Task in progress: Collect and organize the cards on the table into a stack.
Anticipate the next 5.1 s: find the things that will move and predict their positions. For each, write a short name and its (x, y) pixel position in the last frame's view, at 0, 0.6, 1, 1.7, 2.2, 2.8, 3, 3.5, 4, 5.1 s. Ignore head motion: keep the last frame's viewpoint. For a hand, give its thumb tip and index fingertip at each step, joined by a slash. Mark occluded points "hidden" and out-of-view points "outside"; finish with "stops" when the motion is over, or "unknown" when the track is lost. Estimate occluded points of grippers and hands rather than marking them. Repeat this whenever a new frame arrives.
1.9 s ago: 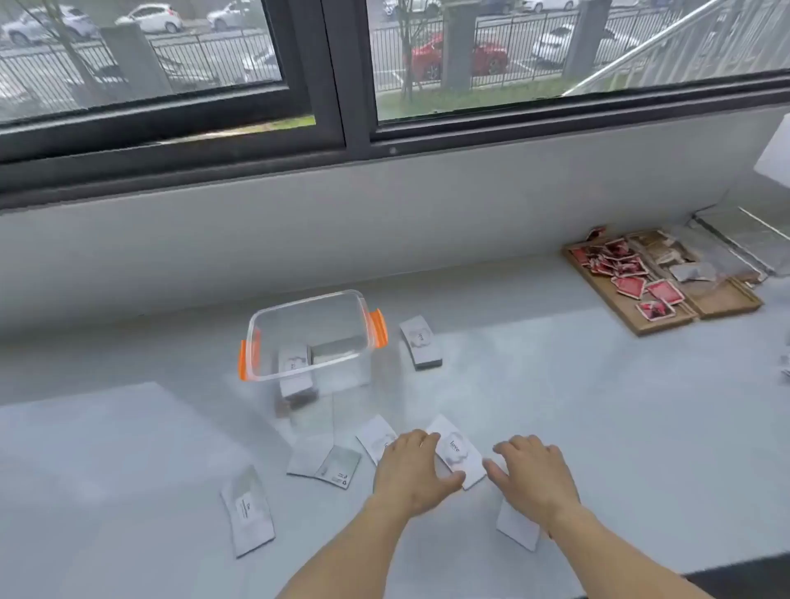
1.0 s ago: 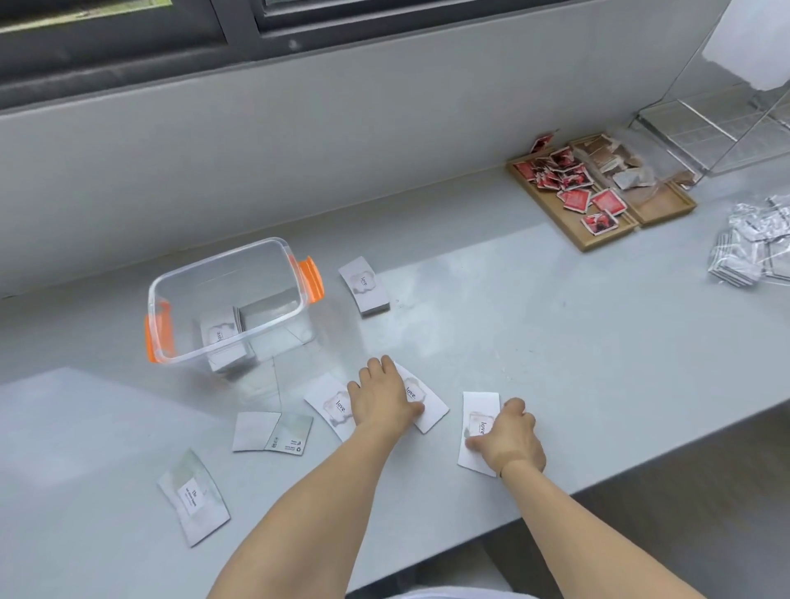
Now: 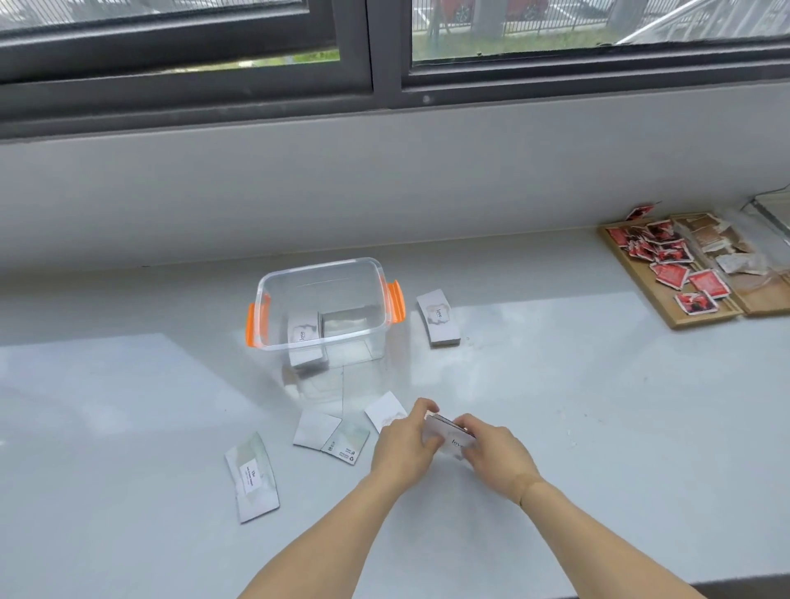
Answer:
white printed card (start of the gathered stack): (451, 433) (446, 450) (441, 454) (438, 448) (420, 445) (431, 444) (430, 442) (411, 428) (402, 430) (400, 428)
white printed card: (390, 416) (390, 416) (401, 436) (399, 428) hidden hidden hidden hidden hidden hidden
pale green and white card: (331, 437) (331, 437) (331, 437) (331, 437) (331, 437) (331, 437) (331, 437) (331, 437) (332, 440) (398, 428)
left hand: (435, 435)/(434, 420) (440, 483)/(432, 473) (389, 431)/(403, 402) (360, 419)/(378, 408) (387, 446)/(414, 428) (414, 453)/(423, 439) (410, 450)/(417, 437) (400, 438)/(402, 423) (311, 444)/(326, 410) (369, 433)/(389, 422)
right hand: (470, 446)/(450, 433) (470, 472)/(462, 466) (466, 471)/(462, 461) (462, 462)/(444, 427) (452, 455)/(429, 415) (442, 465)/(437, 446) (430, 446)/(439, 442) (416, 447)/(426, 438) (408, 440)/(404, 407) (403, 442)/(404, 386)

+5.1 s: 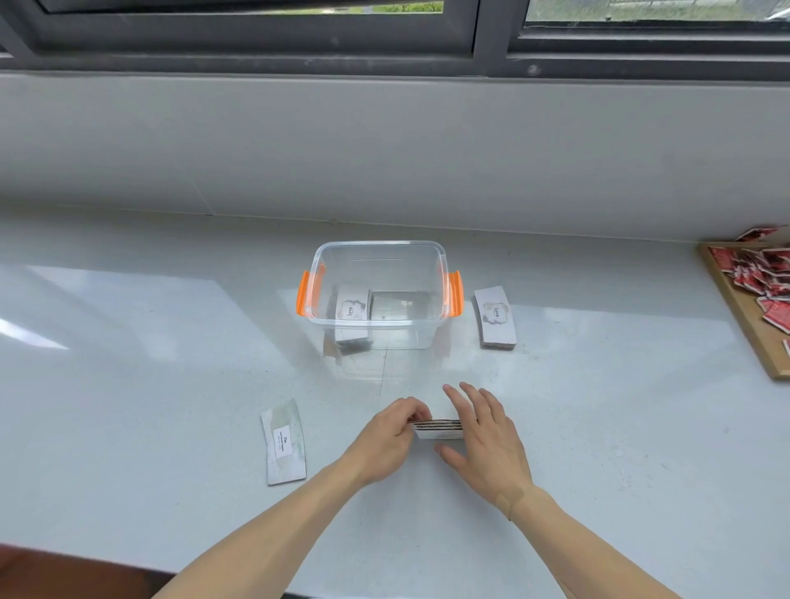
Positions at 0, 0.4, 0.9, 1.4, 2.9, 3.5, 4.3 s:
pale green card with white label: (284, 442) (284, 442) (284, 442) (282, 452) (429, 432) hidden hidden
left hand: (405, 426)/(428, 420) (429, 442)/(438, 422) (417, 436)/(425, 423) (288, 444)/(332, 413) (395, 435)/(425, 425) (416, 445)/(431, 426) (410, 444)/(419, 431)
right hand: (439, 443)/(450, 385) (449, 438)/(452, 422) (446, 453)/(454, 442) (444, 444)/(452, 435) (434, 444)/(444, 390) (462, 446)/(447, 417) (443, 450)/(439, 436)

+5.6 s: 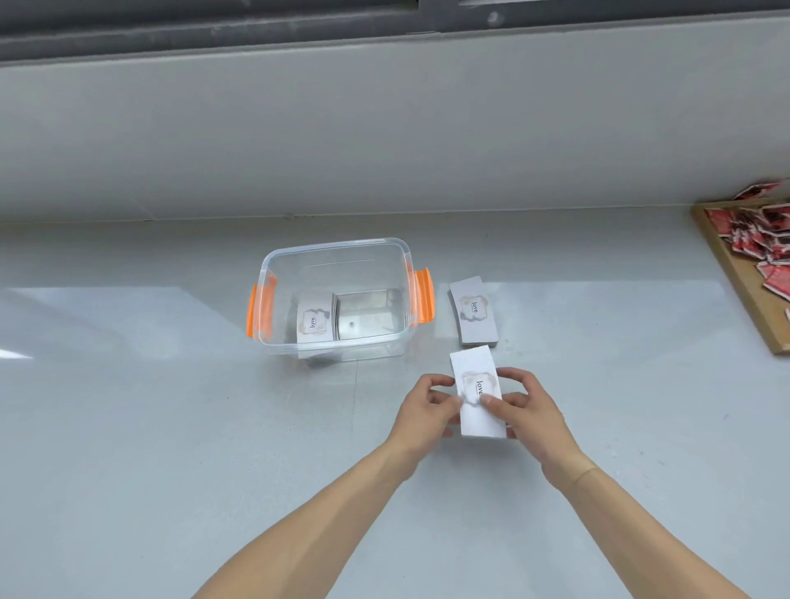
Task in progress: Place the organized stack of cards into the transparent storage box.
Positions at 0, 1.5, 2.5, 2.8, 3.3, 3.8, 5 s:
white printed card (start of the gathered stack): (478, 392) (474, 353) (394, 488) (397, 481) (389, 479) (399, 482) (426, 477)
small stack of white cards: (474, 311) (475, 357) hidden hidden hidden hidden hidden
left hand: (457, 399)/(455, 385) (462, 371)/(461, 352) (380, 503)/(386, 467) (376, 495)/(385, 465) (345, 487)/(344, 446) (376, 457)/(375, 429) (401, 511)/(409, 453)
right hand: (482, 396)/(490, 376) (477, 367)/(481, 346) (419, 500)/(389, 473) (416, 505)/(402, 478) (400, 505)/(409, 480) (410, 515)/(413, 484) (465, 498)/(489, 417)

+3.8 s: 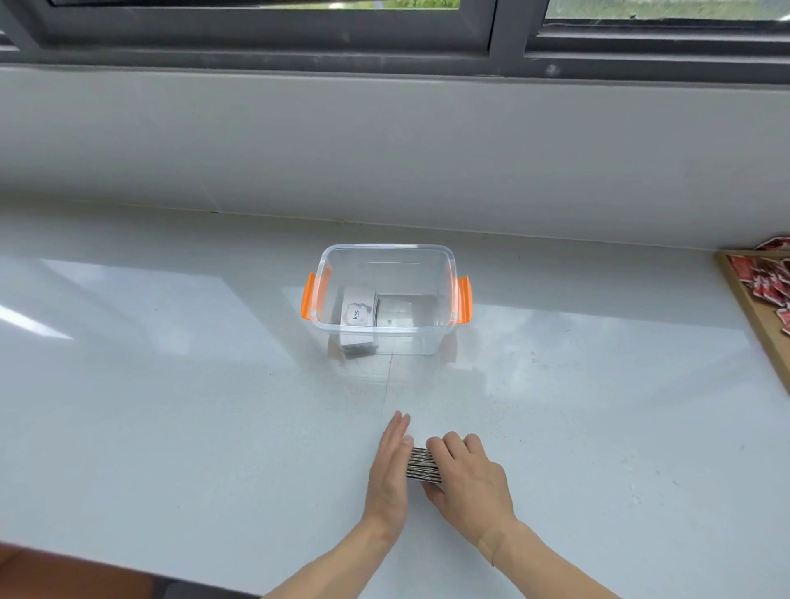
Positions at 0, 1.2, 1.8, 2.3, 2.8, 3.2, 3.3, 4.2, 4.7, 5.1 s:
white printed card (start of the gathered stack): (426, 464) (451, 464) (449, 461) (445, 462) (426, 463) (430, 462) (429, 463) (440, 437) (440, 441) (450, 442)
left hand: (410, 435)/(408, 413) (425, 492)/(436, 440) (423, 494)/(431, 442) (422, 487)/(430, 438) (405, 476)/(418, 449) (401, 478)/(416, 453) (402, 479)/(416, 453) (428, 449)/(441, 415) (437, 458)/(427, 393) (453, 480)/(446, 410)
right hand: (431, 499)/(438, 470) (486, 488)/(515, 414) (464, 481)/(493, 423) (453, 514)/(464, 424) (437, 473)/(437, 447) (436, 478)/(438, 456) (436, 479)/(439, 457) (431, 453)/(436, 423) stops

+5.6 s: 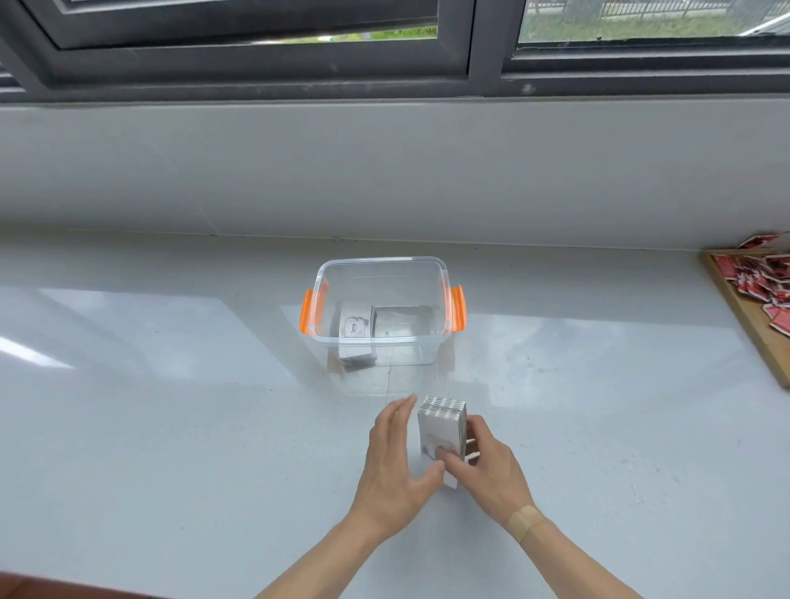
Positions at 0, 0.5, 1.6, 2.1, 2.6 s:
white printed card (start of the gathered stack): (443, 435) (426, 459) (409, 324) stops
left hand: (445, 461)/(416, 397) (415, 459)/(414, 441) (414, 312)/(406, 321) (410, 324)/(403, 332) (419, 320)/(398, 331)
right hand: (439, 453)/(450, 433) (426, 452)/(426, 440) (415, 293)/(429, 256) (413, 298)/(426, 256) (413, 300)/(419, 271)

